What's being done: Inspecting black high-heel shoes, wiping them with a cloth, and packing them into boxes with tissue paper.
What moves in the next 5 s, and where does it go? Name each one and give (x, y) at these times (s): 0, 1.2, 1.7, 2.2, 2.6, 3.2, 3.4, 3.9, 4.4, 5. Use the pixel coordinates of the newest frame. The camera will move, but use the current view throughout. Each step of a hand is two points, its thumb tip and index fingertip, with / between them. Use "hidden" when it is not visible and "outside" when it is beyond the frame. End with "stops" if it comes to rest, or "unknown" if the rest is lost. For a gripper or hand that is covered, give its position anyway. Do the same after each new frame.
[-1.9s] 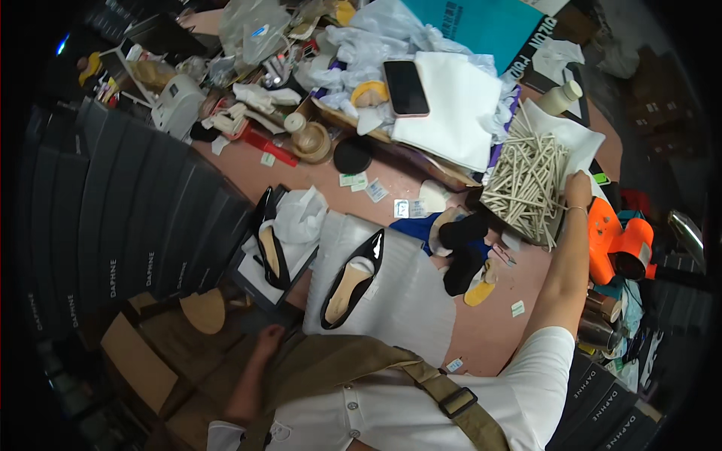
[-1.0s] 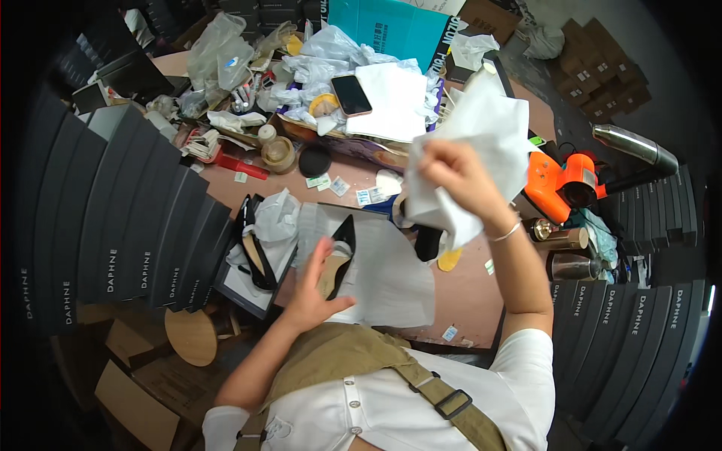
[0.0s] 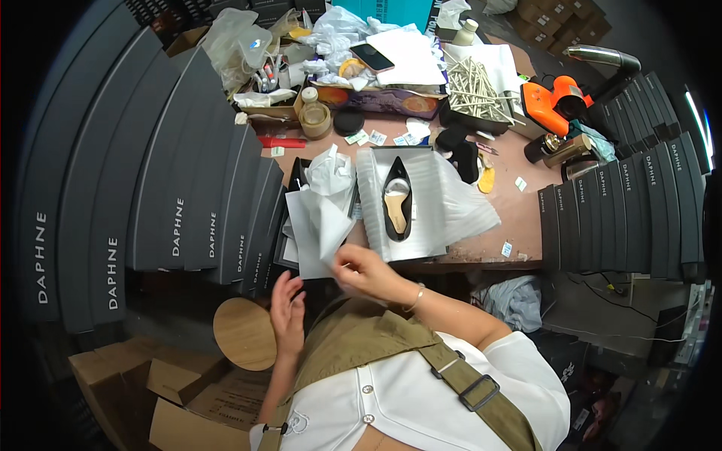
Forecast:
white dust bag: (319, 231) (352, 257) (353, 235) (323, 232) (359, 255) (386, 207) (396, 207) (416, 158) (401, 187) (384, 207)
black high-heel shoe: (397, 200) (397, 199) (392, 203) (376, 235) (422, 236) (481, 221) (478, 217) (422, 214) (399, 194) (381, 196)
left hand: (301, 297)/(284, 274) (333, 279)/(344, 272) (397, 269)/(380, 252) (380, 290)/(365, 262) (341, 262)/(337, 252) (372, 187)/(366, 184) (389, 174)/(380, 170) (377, 204)/(376, 195) (388, 246)/(396, 232) (365, 271)/(359, 243)
right hand: (335, 272)/(337, 270) (393, 217)/(406, 202) (412, 253)/(413, 211) (402, 261)/(382, 230) (442, 265)/(424, 235) (507, 238)/(478, 224) (511, 238)/(476, 226) (424, 214)/(415, 210) (419, 195)/(399, 183) (377, 230)/(374, 208)

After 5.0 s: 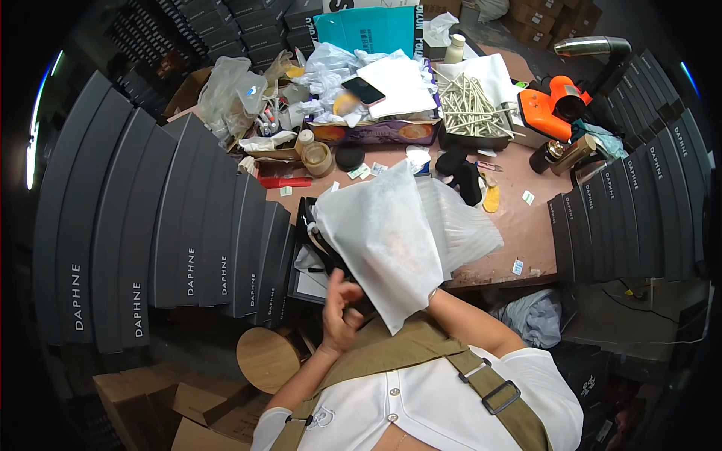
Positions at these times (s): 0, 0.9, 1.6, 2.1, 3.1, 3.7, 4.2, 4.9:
black high-heel shoe: (375, 231) (391, 238) hidden hidden hidden hidden hidden hidden
black high-heel shoe: (315, 237) (315, 237) (315, 237) (307, 240) (439, 207) (368, 263) (332, 267) (340, 252)
white dust bag: (326, 200) (326, 200) (326, 200) (326, 200) (325, 210) (329, 244) (328, 246) (345, 244)
ribbed white foam sheet: (460, 228) (460, 228) (422, 225) (419, 227) (436, 220) stops
left hand: (361, 303)/(357, 276) (376, 290)/(382, 293) (409, 260)/(407, 247) (333, 247)/(301, 241) (298, 188)/(297, 181) (330, 253)/(335, 239) (340, 280)/(341, 270) (386, 303)/(393, 291)
right hand: (375, 263)/(372, 242) (397, 272)/(401, 245) (441, 251)/(440, 233) (409, 259)/(415, 237) (480, 247)/(457, 241) (427, 264)/(398, 267) (375, 232)/(357, 232) (364, 270)/(362, 253)

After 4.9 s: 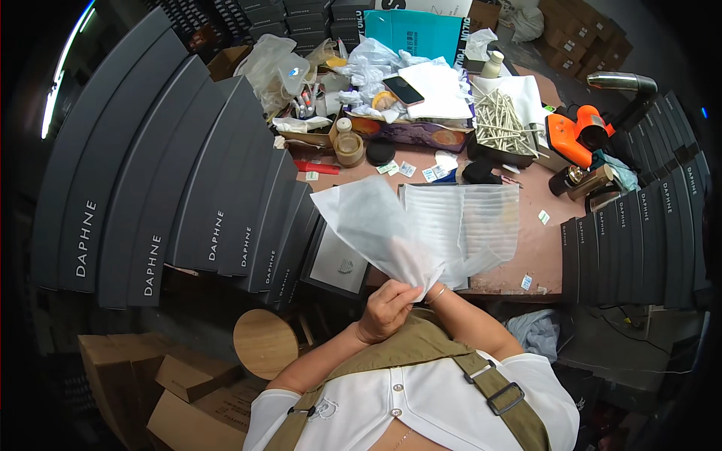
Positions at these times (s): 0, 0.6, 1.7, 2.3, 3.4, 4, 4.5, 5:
black high-heel shoe: (384, 235) (342, 238) hidden hidden hidden hidden hidden hidden
white dust bag: (378, 231) (349, 245) hidden hidden hidden hidden hidden hidden
ribbed white foam sheet: (463, 225) (463, 225) (435, 227) hidden hidden hidden hidden hidden
dark gray shoebox base: (434, 231) (434, 231) (437, 236) (440, 251) (426, 243) (554, 204) hidden hidden
dark gray Daphne shoebox lid: (338, 257) (338, 257) (371, 212) (438, 242) (424, 238) (555, 195) hidden hidden
left hand: (409, 296)/(419, 284) (340, 274)/(331, 241) (365, 264)/(363, 257) (396, 257)/(400, 250) (398, 254)/(388, 247) (475, 192)/(494, 194) unknown
right hand: (386, 262)/(387, 245) (439, 284)/(425, 266) (418, 249)/(422, 222) (470, 244)/(459, 243) (449, 245)/(451, 238) (515, 307)/(575, 267) unknown

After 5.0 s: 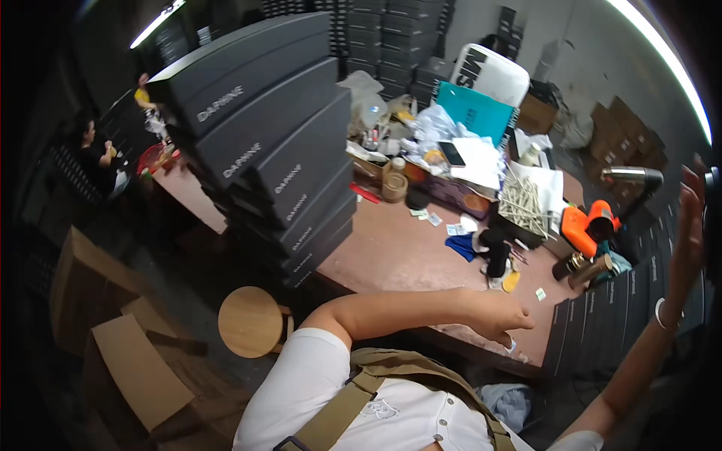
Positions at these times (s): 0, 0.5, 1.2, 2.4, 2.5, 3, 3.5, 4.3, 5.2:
dark gray shoebox base: (243, 73) (200, 101) (420, 281) (425, 277) stops
dark gray Daphne shoebox lid: (239, 47) (186, 79) (422, 274) (371, 243) stops
ribbed white foam sheet: hidden hidden hidden (420, 286) (423, 282) (389, 265) (407, 225) stops
white dust bag: hidden hidden hidden hidden hidden (417, 276) (421, 297) (399, 274) (370, 232)
black high-heel shoe: hidden hidden hidden hidden hidden hidden (416, 294) (400, 274) (440, 261)
left hand: (504, 348)/(527, 328) (370, 295)/(382, 269) (386, 271)/(382, 271) (405, 339)/(410, 335) (409, 346)/(414, 342) (388, 278)/(382, 270) (395, 255)/(397, 264) (366, 237)/(391, 247) (372, 254)/(360, 224)
right hand: (695, 203)/(699, 173) (215, 111)/(192, 109) (437, 322)/(446, 321) (431, 322)/(440, 317) (434, 323)/(442, 320) (415, 298)/(429, 283) (430, 300)/(422, 289) (423, 277)/(432, 260) (459, 295)/(463, 285)

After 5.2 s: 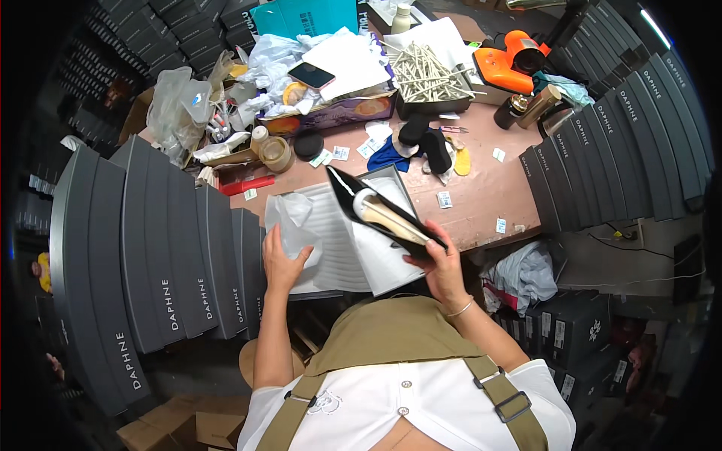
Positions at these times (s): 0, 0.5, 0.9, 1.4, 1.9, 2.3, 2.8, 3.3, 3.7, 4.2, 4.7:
white dust bag: (290, 225) (286, 241) stops
black high-heel shoe: (384, 214) (342, 240) (337, 246) (372, 272) (350, 277) (345, 276) (347, 267) (360, 288) (364, 283) (384, 285) (374, 281)
paper shoe support stick: (397, 223) (355, 257) hidden hidden hidden hidden hidden hidden hidden hidden hidden
translucent shoe toe insert: (364, 204) (364, 204) (364, 204) (350, 245) (362, 245) (370, 244) (380, 244) stops
white foam toe strip: (360, 200) (360, 200) (360, 200) (346, 228) (335, 254) hidden hidden hidden hidden hidden hidden
left hand: (310, 245)/(275, 225) (335, 241)/(328, 227) (302, 232)/(347, 228) (335, 260)/(366, 251) (316, 266)/(350, 258) (311, 268)/(342, 257) (312, 262)/(342, 249) (307, 247)/(328, 252) (321, 237)/(342, 241) (340, 237)/(357, 241) (332, 232)/(354, 228)
right hand: (429, 241)/(426, 221) (357, 273)/(365, 269) (372, 128)/(374, 104) (358, 261)/(360, 255) (350, 264)/(352, 256) (371, 257)/(373, 252) (319, 269)/(323, 262) (322, 276)/(329, 276) (368, 279)/(366, 274) (358, 264)/(366, 263) (350, 264)/(354, 259)

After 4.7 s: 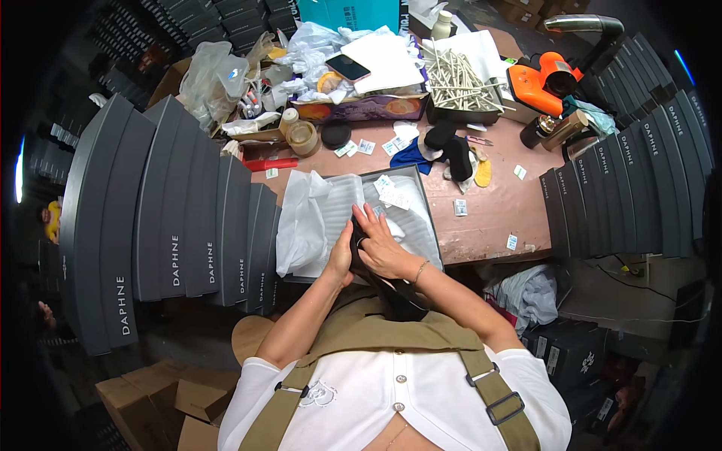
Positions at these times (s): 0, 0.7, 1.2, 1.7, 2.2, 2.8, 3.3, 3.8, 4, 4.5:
black high-heel shoe: (381, 274) (376, 289) (368, 267) (350, 264) (360, 263) (354, 268) (366, 265) (352, 269) (353, 266) (365, 256)
white tissue toe stuffing: (394, 229) (394, 229) (394, 229) (387, 236) (353, 245) (347, 250) hidden hidden hidden hidden
translucent shoe toe insert: (393, 239) (393, 239) (393, 239) (393, 239) (393, 239) hidden hidden (383, 230) (358, 251) (365, 241)
white foam toe strip: hidden hidden hidden hidden (385, 229) (384, 222) (351, 243) (340, 244) stops
left hand: (349, 219)/(371, 220) (338, 231)/(356, 239) (324, 249)/(361, 246) (313, 240)/(361, 238) (328, 244)/(365, 243) (321, 250)/(363, 252) (347, 249)/(368, 245) (333, 255)/(358, 257) (326, 246)/(353, 247) (356, 247)/(358, 229)
right hand: (361, 253)/(366, 249) (348, 277)/(349, 272) (384, 261)/(382, 260) (398, 250)/(399, 246) (360, 267)/(362, 265) (389, 229)/(383, 221) (356, 239)/(350, 225) (387, 236)/(389, 227) (362, 259)/(363, 244) (366, 240)/(379, 198)

